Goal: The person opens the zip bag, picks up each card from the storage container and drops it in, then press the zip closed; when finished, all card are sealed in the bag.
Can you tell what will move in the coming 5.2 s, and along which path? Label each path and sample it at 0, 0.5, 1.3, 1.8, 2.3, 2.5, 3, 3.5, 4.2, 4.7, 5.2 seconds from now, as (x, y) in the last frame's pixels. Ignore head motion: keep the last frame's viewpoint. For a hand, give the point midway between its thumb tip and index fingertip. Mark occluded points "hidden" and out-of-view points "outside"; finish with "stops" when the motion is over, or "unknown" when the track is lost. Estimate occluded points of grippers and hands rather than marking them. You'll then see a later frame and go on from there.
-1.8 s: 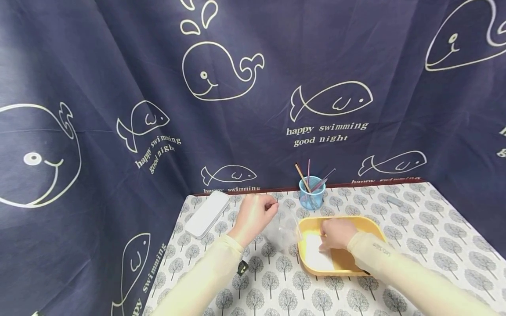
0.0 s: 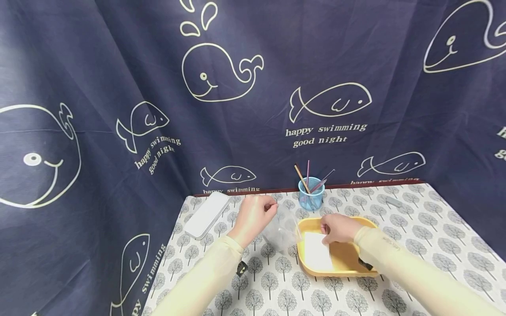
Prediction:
white card: (316, 249) (316, 246) (318, 209) (306, 206) (293, 218) (290, 221) (286, 225) (283, 230) (283, 234) stops
right hand: (330, 241) (331, 241) (336, 211) (325, 209) (312, 220) (309, 223) (303, 225) (297, 227) (294, 230) (292, 228) (291, 226)

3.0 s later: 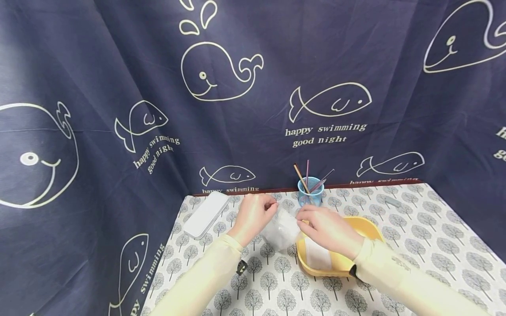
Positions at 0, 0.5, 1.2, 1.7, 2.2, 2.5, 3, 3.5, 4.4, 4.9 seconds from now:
white card: (286, 226) (283, 230) (282, 234) (282, 235) (281, 236) hidden hidden hidden hidden hidden
right hand: (303, 225) (297, 227) (293, 230) (291, 228) (291, 226) (294, 226) (305, 222) (319, 222) (326, 243) (325, 250)

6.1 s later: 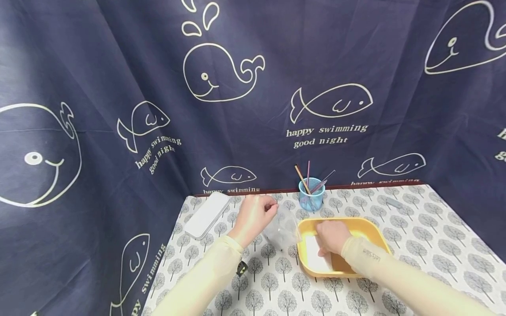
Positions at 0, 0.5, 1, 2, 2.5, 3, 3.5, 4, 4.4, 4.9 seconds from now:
white card: (316, 254) (318, 251) (319, 249) (318, 245) (320, 238) (322, 219) (315, 207) (300, 213) (290, 224) (285, 229)
right hand: (325, 247) (329, 240) (329, 239) (330, 234) (333, 230) (340, 217) (334, 207) (317, 209) (305, 218) (299, 225)

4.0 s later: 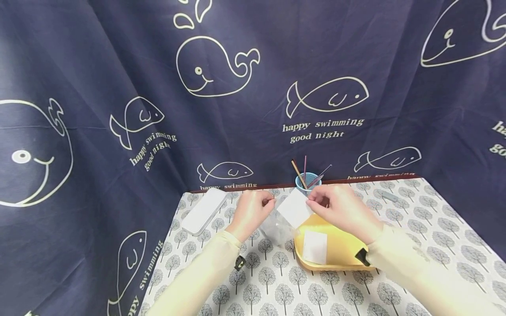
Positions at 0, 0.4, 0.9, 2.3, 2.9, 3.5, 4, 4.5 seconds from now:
white card: (296, 209) (285, 220) (281, 225) (280, 230) hidden hidden hidden hidden
right hand: (313, 204) (301, 214) (295, 220) (287, 221) (295, 214) (312, 211) (323, 232) (323, 243)

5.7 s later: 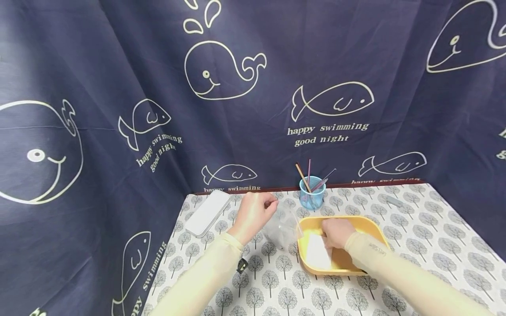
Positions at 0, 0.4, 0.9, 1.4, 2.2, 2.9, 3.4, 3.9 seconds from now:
white card: (318, 252) (320, 250) (323, 245) (319, 215) (301, 208) (288, 222) (284, 228) (283, 232)
right hand: (332, 243) (335, 241) (338, 237) (338, 214) (320, 208) (303, 215) (297, 219) (290, 224)

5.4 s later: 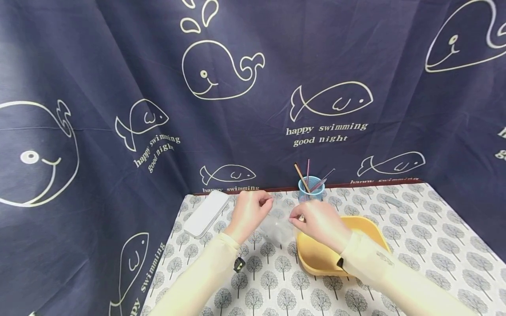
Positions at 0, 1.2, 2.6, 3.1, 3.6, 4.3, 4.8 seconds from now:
clear plastic zip bag: (277, 225) (270, 224) (264, 229) (264, 230) (266, 231) stops
left hand: (277, 200) (262, 202) (257, 214) (263, 213) (268, 215) stops
right hand: (295, 221) (292, 214) (273, 213) (269, 214) (269, 215) (270, 218) (275, 217)

